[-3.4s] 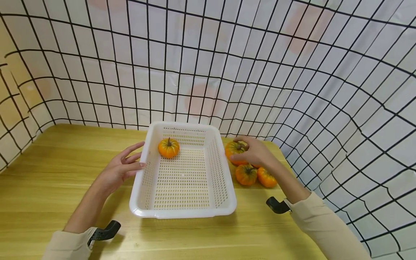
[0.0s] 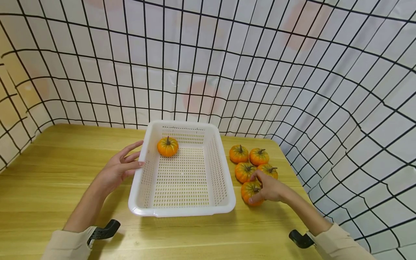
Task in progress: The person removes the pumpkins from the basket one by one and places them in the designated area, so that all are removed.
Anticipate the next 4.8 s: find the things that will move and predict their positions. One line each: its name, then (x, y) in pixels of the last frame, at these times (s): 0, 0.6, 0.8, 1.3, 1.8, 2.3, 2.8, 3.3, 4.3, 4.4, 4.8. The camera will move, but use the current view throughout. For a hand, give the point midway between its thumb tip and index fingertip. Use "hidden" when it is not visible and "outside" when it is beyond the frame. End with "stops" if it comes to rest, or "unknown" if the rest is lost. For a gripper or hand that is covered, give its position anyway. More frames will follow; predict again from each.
right hand: (252, 191) (252, 191) (252, 191) (252, 182) (244, 159) (231, 146) (215, 139) (202, 139) (179, 134) (178, 135) (175, 137)

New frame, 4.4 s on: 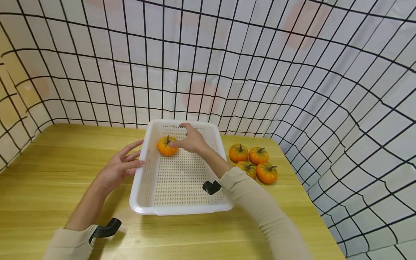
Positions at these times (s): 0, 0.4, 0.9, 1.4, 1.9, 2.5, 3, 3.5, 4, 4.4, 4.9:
small orange pumpkin: (167, 146) (167, 146) (167, 146) (167, 146) (167, 146) (167, 145) (167, 145) (167, 145) (167, 145) (165, 142) (166, 135)
right hand: (178, 134) (175, 136) (173, 140) (173, 142) (171, 144) (169, 144) (170, 144) (170, 144) (170, 144) (168, 142) (169, 135)

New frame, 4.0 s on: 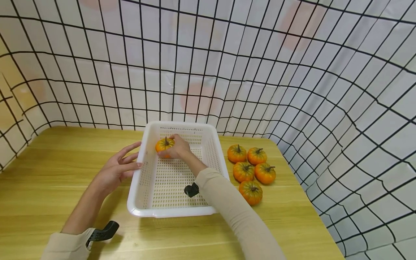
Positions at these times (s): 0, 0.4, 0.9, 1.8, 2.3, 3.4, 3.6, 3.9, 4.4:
small orange pumpkin: (165, 147) (163, 143) (164, 137) (181, 134) (194, 136) (233, 147) (241, 150) (252, 154) (267, 162)
right hand: (168, 146) (166, 143) (167, 137) (183, 134) (195, 136) (235, 145) (243, 148) (254, 152) (269, 160)

